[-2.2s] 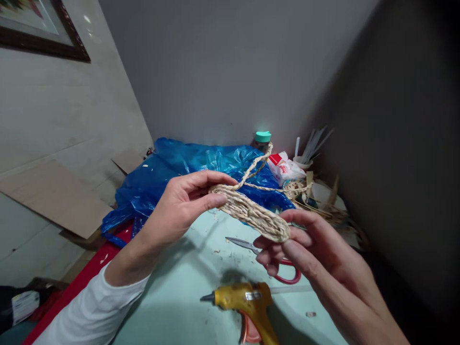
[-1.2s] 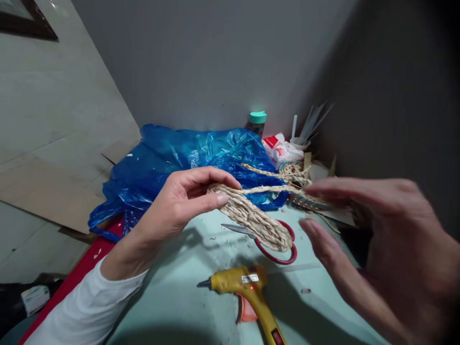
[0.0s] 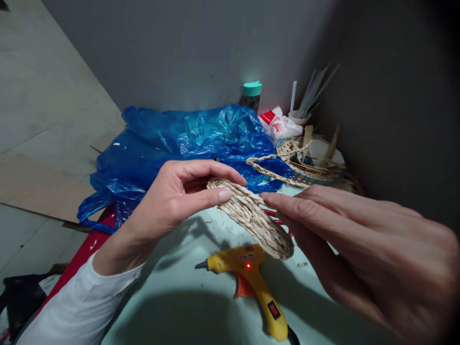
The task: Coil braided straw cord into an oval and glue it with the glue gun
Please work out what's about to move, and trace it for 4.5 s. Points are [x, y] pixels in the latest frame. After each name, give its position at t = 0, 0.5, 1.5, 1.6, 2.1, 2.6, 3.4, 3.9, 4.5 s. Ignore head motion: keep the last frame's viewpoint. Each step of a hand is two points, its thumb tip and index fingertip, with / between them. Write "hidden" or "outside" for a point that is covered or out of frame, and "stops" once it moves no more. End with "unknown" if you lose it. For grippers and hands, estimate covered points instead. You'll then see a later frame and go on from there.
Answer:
oval coil of braided straw cord: [251, 217] [249, 214] [256, 200] [257, 205] [254, 211] [255, 208] [257, 204] [258, 213] [253, 223]
left hand: [238, 191]/[245, 185] [239, 189]/[242, 182] [241, 213]/[243, 159] [247, 224]/[258, 181] [241, 222]/[261, 197] [242, 219]/[256, 189] [242, 238]/[252, 159] [241, 216]/[265, 195] [234, 221]/[261, 211]
right hand: [286, 225]/[277, 218] [287, 232]/[277, 233] [273, 213]/[271, 202] [271, 217]/[268, 204] [265, 224]/[263, 209] [267, 220]/[264, 205] [275, 214]/[273, 201] [264, 225]/[266, 198] [311, 225]/[291, 215]

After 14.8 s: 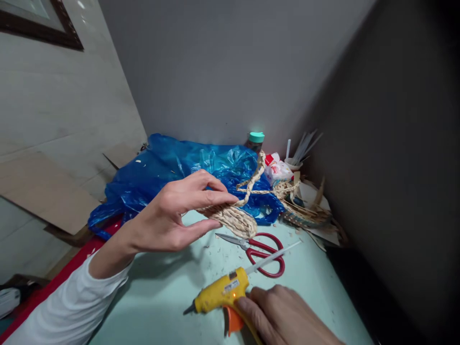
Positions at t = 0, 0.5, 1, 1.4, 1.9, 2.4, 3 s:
oval coil of braided straw cord: [229, 217] [240, 235] [246, 238] [246, 235] [246, 233] [248, 230] [250, 227]
left hand: [218, 221]/[239, 201] [226, 235]/[252, 223] [230, 238]/[258, 224] [232, 235]/[258, 223] [232, 234]/[256, 221] [233, 232]/[253, 219] [239, 227]/[253, 213]

